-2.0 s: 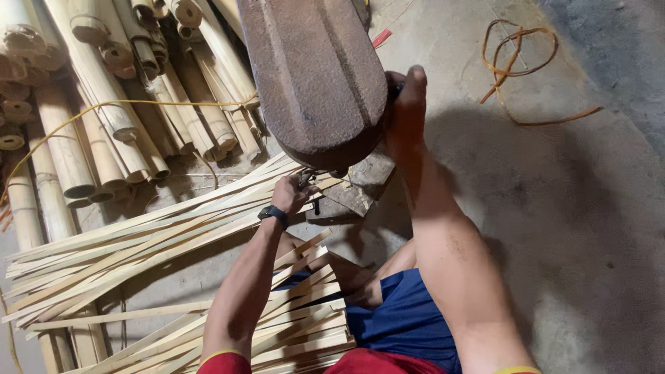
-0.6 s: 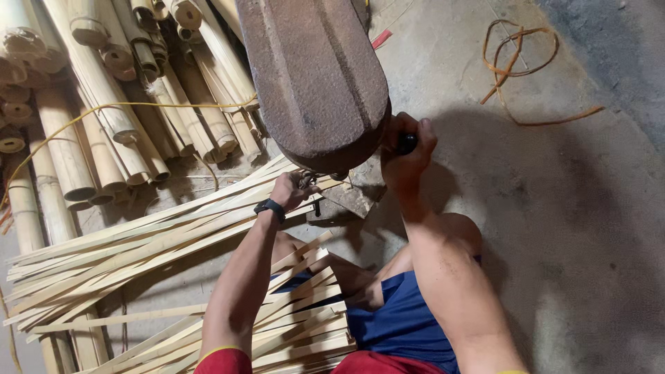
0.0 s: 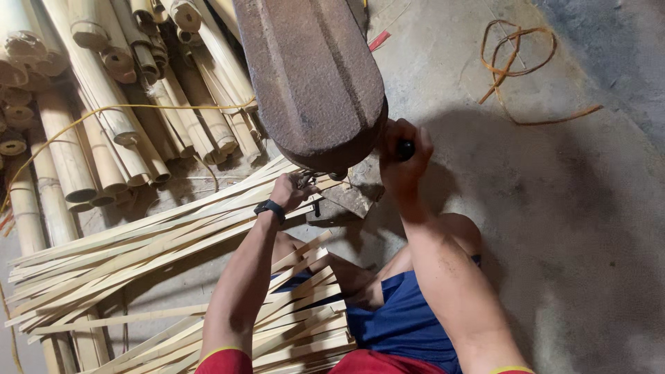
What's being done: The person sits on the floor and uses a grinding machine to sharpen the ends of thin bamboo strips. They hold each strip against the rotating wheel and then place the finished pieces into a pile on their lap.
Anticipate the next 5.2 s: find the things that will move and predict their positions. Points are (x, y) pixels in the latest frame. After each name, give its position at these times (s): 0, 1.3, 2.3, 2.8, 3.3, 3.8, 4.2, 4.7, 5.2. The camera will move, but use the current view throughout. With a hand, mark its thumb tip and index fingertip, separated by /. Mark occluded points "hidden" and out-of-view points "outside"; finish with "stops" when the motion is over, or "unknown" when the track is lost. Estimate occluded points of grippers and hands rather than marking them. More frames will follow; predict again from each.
black machine lever handle: (404, 150) (382, 75) (385, 79) (397, 120) (401, 135) (404, 147) (402, 152) (382, 68) (385, 70)
thin bamboo strip: hidden (194, 288) (179, 244) (180, 243) (180, 243) (180, 244) (182, 245) (181, 248) hidden
thin bamboo strip: (183, 312) (183, 312) (183, 312) (183, 312) (183, 312) (183, 312) (183, 312) (183, 312) (178, 245)
left hand: (316, 187)/(308, 188) (309, 217)/(308, 219) (313, 189)/(305, 188) (316, 189)/(308, 186) (316, 188)/(307, 188) (316, 188)/(307, 188) (316, 188)/(308, 186) (308, 201)/(303, 200) (277, 237)/(287, 239)
right hand: (426, 127)/(398, 147) (408, 55)/(368, 78) (412, 56)/(371, 82) (424, 99)/(390, 120) (425, 111)/(393, 134) (423, 122)/(397, 145) (419, 130)/(397, 148) (407, 48)/(365, 67) (412, 54)/(365, 68)

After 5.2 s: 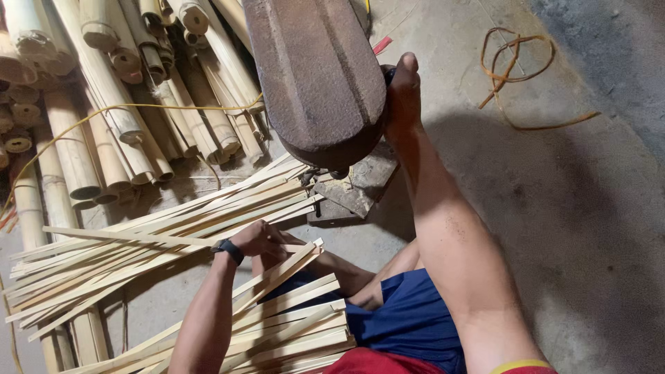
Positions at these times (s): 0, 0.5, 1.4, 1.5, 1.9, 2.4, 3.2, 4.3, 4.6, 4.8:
black machine lever handle: (388, 74) (388, 82) (398, 121) (399, 125) (402, 134) (401, 144) (386, 81) (386, 95) (388, 100) (390, 100)
left hand: (280, 238)/(289, 240) (313, 200)/(308, 198) (318, 187)/(307, 187) (319, 188)/(307, 189) (318, 187)/(310, 185) (319, 187)/(306, 179) (315, 187)/(302, 179) (314, 191)/(305, 188) (318, 187)/(306, 189) (319, 187)/(311, 187)
right hand: (414, 59)/(368, 72) (414, 61)/(372, 84) (425, 99)/(390, 121) (425, 103)/(393, 126) (423, 111)/(394, 135) (422, 122)/(394, 144) (403, 68)/(377, 91) (408, 74)/(378, 107) (412, 76)/(380, 107) (411, 76)/(386, 108)

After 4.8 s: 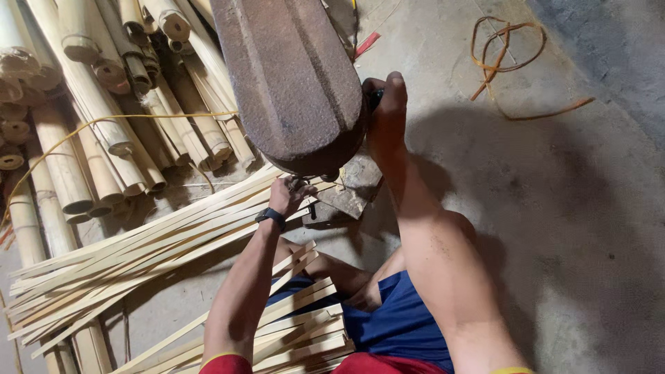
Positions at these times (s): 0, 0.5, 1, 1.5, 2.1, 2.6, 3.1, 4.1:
black machine lever handle: (375, 98) (388, 127) (390, 138) (391, 149) (370, 75) (370, 79) (368, 84) (384, 123)
thin bamboo strip: hidden hidden hidden hidden hidden (190, 319) (169, 250) (171, 250)
left hand: (311, 187)/(304, 188) (315, 187)/(307, 187) (315, 187)/(307, 186) (312, 186)/(306, 187) (291, 193)/(294, 191) (292, 253)/(292, 244) (304, 193)/(299, 191) (314, 192)/(305, 184)
right hand: (395, 72)/(372, 106) (411, 102)/(382, 129) (410, 113)/(387, 137) (411, 125)/(385, 147) (389, 55)/(357, 80) (393, 58)/(358, 86) (391, 64)/(356, 92) (408, 98)/(378, 125)

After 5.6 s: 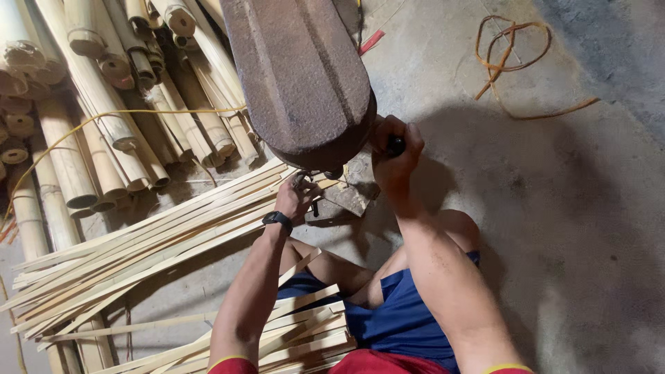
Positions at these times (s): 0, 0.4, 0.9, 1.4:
black machine lever handle: (395, 144) (377, 73) (380, 73) (378, 82)
thin bamboo strip: (207, 338) (207, 338) (208, 332) (220, 327)
left hand: (318, 191)/(310, 178) (313, 192)/(310, 188) (288, 267)/(293, 258) (309, 267)/(304, 246)
right hand: (412, 123)/(388, 145) (400, 54)/(360, 74) (409, 55)/(359, 72) (401, 64)/(361, 86)

